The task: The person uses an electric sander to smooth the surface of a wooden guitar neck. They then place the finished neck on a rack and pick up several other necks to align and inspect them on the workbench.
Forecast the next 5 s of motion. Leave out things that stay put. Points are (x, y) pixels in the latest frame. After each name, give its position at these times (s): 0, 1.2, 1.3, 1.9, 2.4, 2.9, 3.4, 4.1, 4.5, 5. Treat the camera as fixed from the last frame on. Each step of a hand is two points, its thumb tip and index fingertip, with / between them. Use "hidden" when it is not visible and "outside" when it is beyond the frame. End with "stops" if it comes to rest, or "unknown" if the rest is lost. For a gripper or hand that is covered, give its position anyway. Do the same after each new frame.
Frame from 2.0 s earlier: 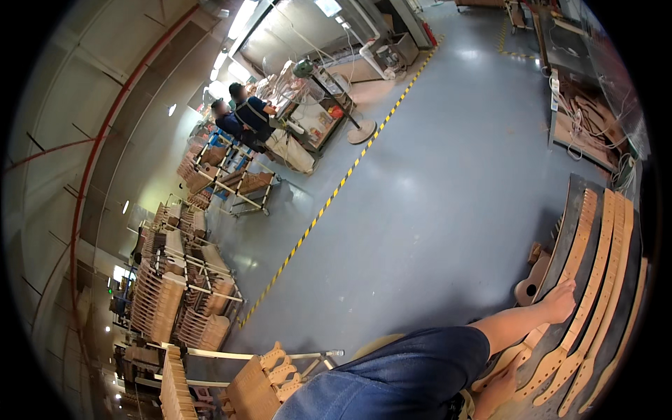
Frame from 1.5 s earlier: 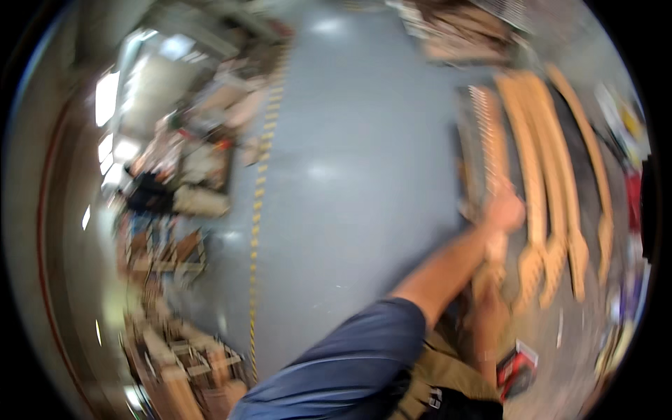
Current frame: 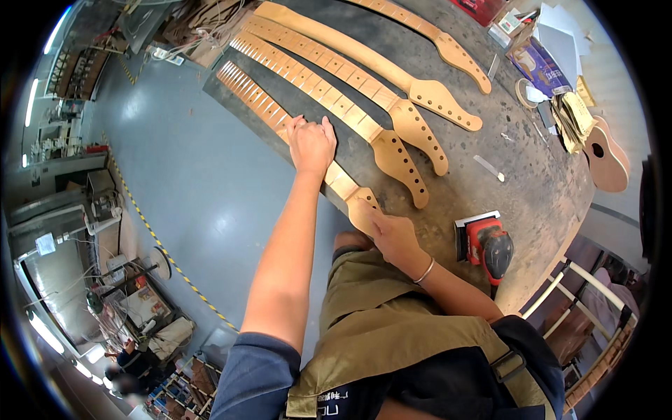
small thin metal hand tool: hidden hidden hidden (362, 201) (361, 205) (360, 207) (361, 205) (363, 205) (360, 202) (369, 220)
right hand: (372, 221)/(362, 201) (372, 228)/(360, 202) (370, 225)/(359, 201) (363, 214)/(357, 198) (368, 227)/(359, 204) (364, 222)/(357, 206) (366, 222)/(358, 205) (372, 229)/(359, 208) (370, 224)/(358, 204) (383, 242)/(370, 219)

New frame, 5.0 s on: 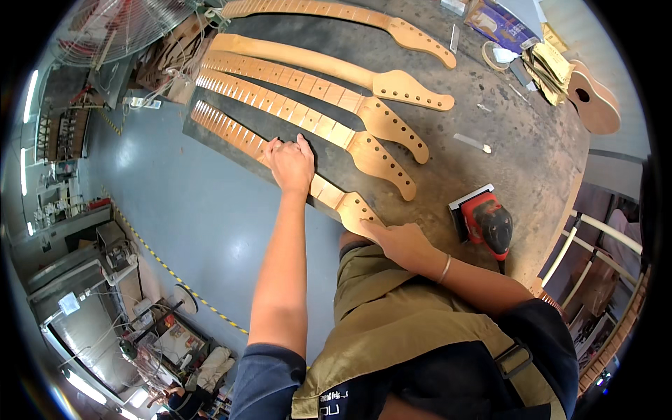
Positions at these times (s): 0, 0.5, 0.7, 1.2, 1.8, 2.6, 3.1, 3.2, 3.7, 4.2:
wooden guitar neck: (291, 169) (290, 170) (291, 170) (291, 170) (291, 169) (291, 169) (289, 170) (290, 167) (307, 127) (308, 118)
small thin metal hand tool: (364, 220) (352, 207) (352, 207) (352, 204) (353, 205) (354, 207) (400, 191) (421, 179) (426, 160) (440, 161)
left hand: (301, 134)/(298, 155) (301, 136)/(299, 155) (300, 136)/(298, 155) (301, 135)/(298, 153) (300, 134)/(298, 155) (301, 136)/(298, 156) (282, 140)/(266, 139) (272, 141)/(247, 141) (299, 105)/(262, 101) (308, 47)/(317, 38)
right hand: (382, 239)/(365, 219) (366, 227)/(351, 207) (366, 228)/(351, 209) (376, 233)/(350, 208) (374, 233)/(349, 205) (370, 228)/(353, 210) (413, 216)/(402, 193) (430, 206)/(422, 182) (435, 188)/(430, 159) (445, 190)/(444, 163)

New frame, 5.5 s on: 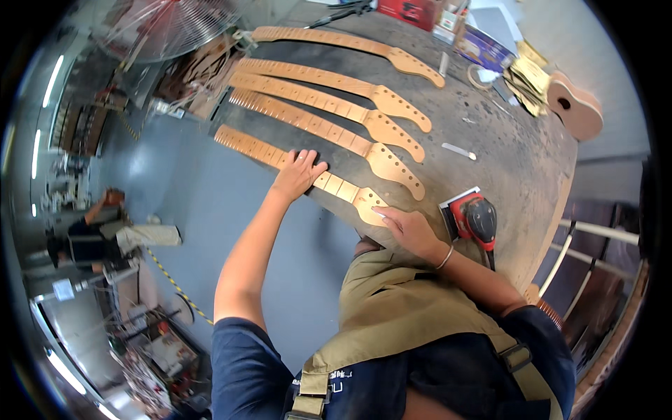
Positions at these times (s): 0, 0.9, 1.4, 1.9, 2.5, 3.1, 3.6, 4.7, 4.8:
small thin metal hand tool: (379, 213) (366, 208) (373, 209) (370, 209) stops
left hand: (311, 169)/(318, 167) (337, 157)/(331, 171) stops
right hand: (387, 220)/(377, 207) (379, 223)/(364, 205) (376, 218)/(364, 205) (374, 218)/(363, 205) (367, 211)/(364, 209) (365, 209)/(363, 211) (367, 206)/(362, 208) (375, 220)/(365, 208) (377, 224)/(362, 206)

